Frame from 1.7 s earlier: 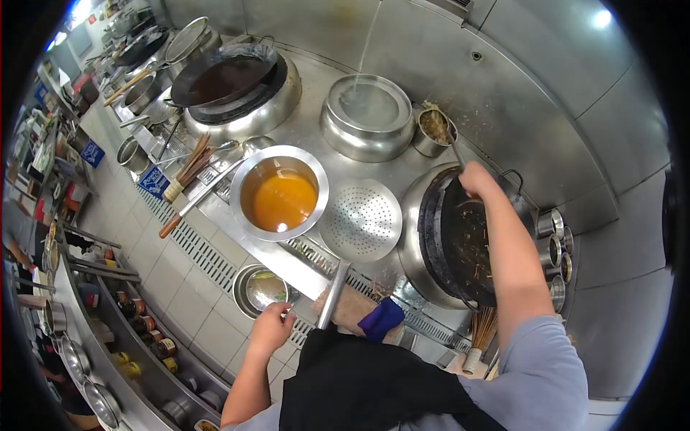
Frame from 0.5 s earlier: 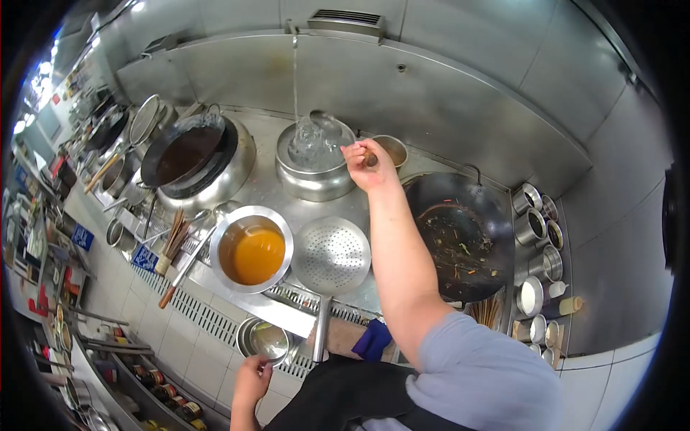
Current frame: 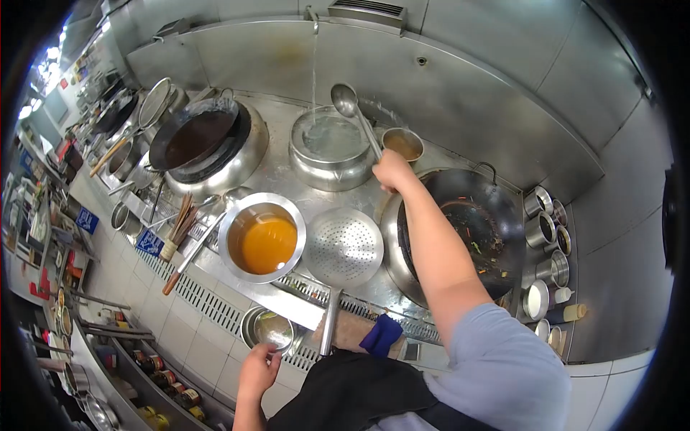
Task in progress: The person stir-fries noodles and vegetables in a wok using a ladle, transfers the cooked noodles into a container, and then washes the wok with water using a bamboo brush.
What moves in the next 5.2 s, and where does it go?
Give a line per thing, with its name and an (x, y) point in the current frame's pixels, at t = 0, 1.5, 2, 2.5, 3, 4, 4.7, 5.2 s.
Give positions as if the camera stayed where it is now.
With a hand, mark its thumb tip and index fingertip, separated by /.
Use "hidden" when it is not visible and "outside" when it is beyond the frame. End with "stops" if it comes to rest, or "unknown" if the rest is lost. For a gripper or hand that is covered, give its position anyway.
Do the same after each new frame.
long steel ladle with wooden handle: (364, 126) (523, 293) (448, 201) (369, 172) (566, 260) (484, 187) (419, 190) (597, 299)
left hand: (279, 355)/(274, 348) (418, 370)/(416, 363) (330, 394)/(322, 389) (312, 402)/(312, 403) (452, 229)/(450, 229) (451, 257)/(454, 257) (401, 249)/(401, 244) (460, 217)/(461, 219)
right hand: (377, 169)/(378, 172) (542, 313)/(537, 297) (457, 225)/(451, 216) (381, 174)/(376, 177) (530, 269)/(518, 261) (473, 216)/(471, 215) (433, 203)/(418, 202) (530, 338)/(525, 324)

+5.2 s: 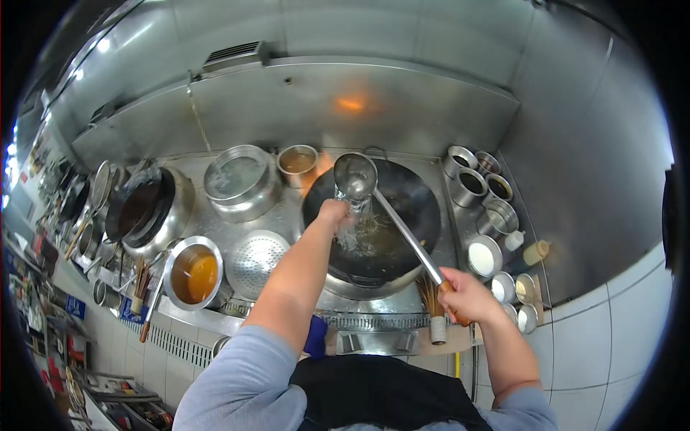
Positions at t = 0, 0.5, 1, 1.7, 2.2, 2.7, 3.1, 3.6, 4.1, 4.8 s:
long steel ladle with wooden handle: (397, 223) (531, 265) (503, 283) (391, 321) stops
bamboo wok brush: (433, 306) (433, 306) (433, 306) (448, 309) (349, 222) (329, 203) (354, 204) (342, 215) (354, 237) (358, 237)
left hand: (349, 204)/(351, 206) (357, 208)/(355, 211) (372, 248)/(370, 248) (393, 286)/(378, 290) (393, 288)/(383, 290) (390, 290)/(382, 290) (379, 304)/(380, 283) (381, 308)/(380, 283) stops
right hand: (440, 298)/(432, 284) (472, 337)/(478, 324) (455, 334)/(465, 319) (455, 331)/(463, 313) (371, 228)/(374, 226) (347, 213)/(354, 212) (369, 217)/(373, 217) (356, 220)/(360, 215) (367, 247)/(370, 241) (377, 249)/(380, 247)

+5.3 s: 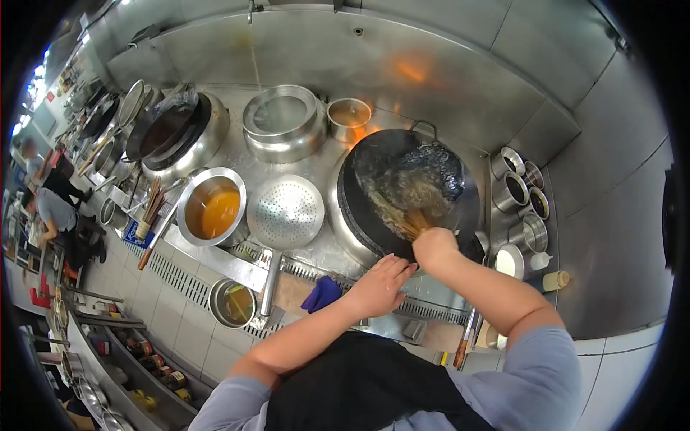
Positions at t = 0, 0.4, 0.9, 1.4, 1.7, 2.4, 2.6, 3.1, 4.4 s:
bamboo wok brush: (419, 225) (410, 220) (413, 204) (440, 218) (423, 188) (422, 217) (403, 198) (401, 217) (374, 182)
right hand: (428, 239)/(430, 236) (423, 235)/(426, 231) (428, 219)/(432, 217) (449, 235)/(449, 232) (436, 207)/(438, 207) (439, 220)/(437, 215) (425, 209)/(423, 203) (422, 221)/(426, 219) (394, 199)/(394, 189)

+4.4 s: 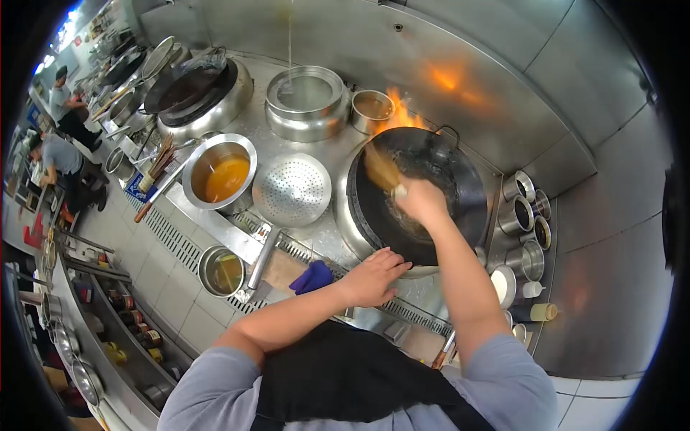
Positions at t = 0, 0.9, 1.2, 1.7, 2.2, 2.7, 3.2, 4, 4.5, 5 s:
bamboo wok brush: (387, 176) (411, 214) (424, 182) (410, 183) (437, 198) (437, 219) (426, 180) (448, 205) (452, 205) (426, 173)
left hand: (394, 291)/(409, 263) (392, 289)/(408, 262) (392, 289)/(408, 263) (390, 290)/(407, 263) (391, 289)/(407, 263) (391, 289)/(407, 263) (392, 289)/(408, 263) (391, 290)/(406, 263) (393, 286)/(408, 262) (406, 271)/(395, 264)
right hand: (404, 197)/(405, 187) (429, 229)/(430, 229) (441, 198)/(442, 200) (431, 203)/(429, 195) (453, 217)/(456, 219) (447, 232)/(451, 235) (430, 203)/(435, 204) (476, 209)/(463, 205) (482, 207)/(464, 205) (424, 193)/(426, 193)

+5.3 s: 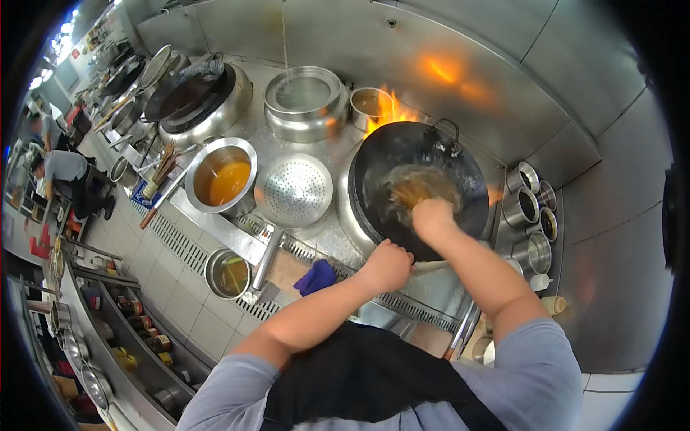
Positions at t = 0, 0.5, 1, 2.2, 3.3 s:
black wok with loop handles: (420, 191) (418, 191) (418, 191) (427, 198) (446, 210)
bamboo wok brush: (412, 197) (436, 188) (457, 194) (480, 217) (521, 292)
left hand: (411, 268)/(400, 264) (411, 270)/(402, 267) (410, 269)/(402, 266) (413, 269)/(399, 265) (437, 264)/(407, 264)
right hand: (423, 208)/(425, 210) (446, 204)/(445, 199) (459, 214)/(460, 211) (494, 242)/(494, 220) (525, 343)/(533, 310)

